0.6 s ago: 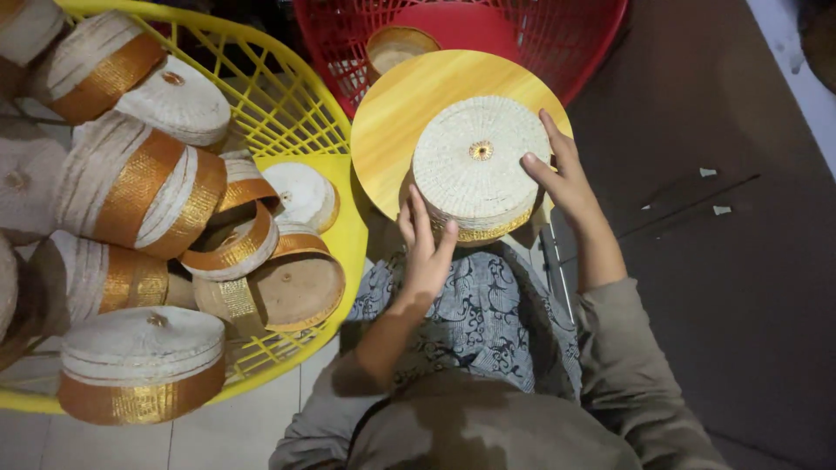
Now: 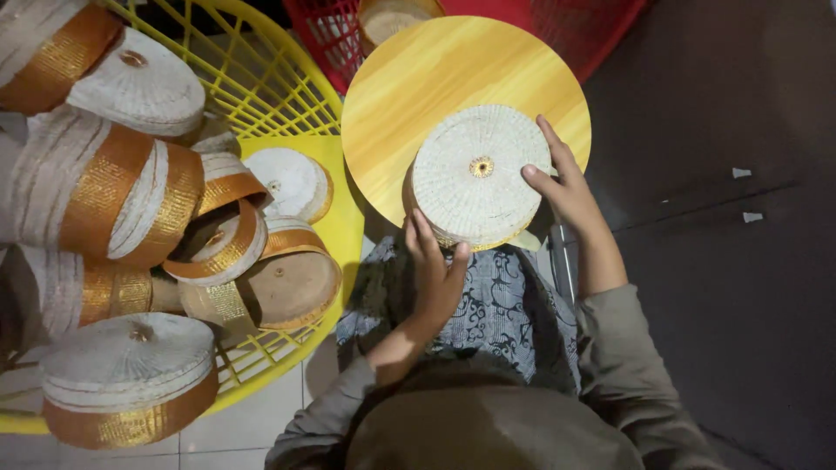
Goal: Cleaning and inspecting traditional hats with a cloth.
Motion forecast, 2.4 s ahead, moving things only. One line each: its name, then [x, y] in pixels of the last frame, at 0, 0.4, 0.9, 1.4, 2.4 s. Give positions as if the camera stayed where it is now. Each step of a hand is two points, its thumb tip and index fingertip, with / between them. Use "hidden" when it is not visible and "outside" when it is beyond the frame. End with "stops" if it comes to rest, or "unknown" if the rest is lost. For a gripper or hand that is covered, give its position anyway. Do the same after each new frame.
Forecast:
white traditional hat with gold-orange band: [478, 176] [478, 171] [457, 160] [456, 174] [473, 173]
left hand: [463, 245]/[414, 210] [459, 234]/[408, 204] [426, 182]/[407, 132] [466, 186]/[459, 152] [475, 207]/[470, 170]
right hand: [523, 171]/[540, 121] [523, 168]/[541, 123] [557, 150]/[550, 138] [477, 235]/[500, 140] [506, 198]/[530, 152]

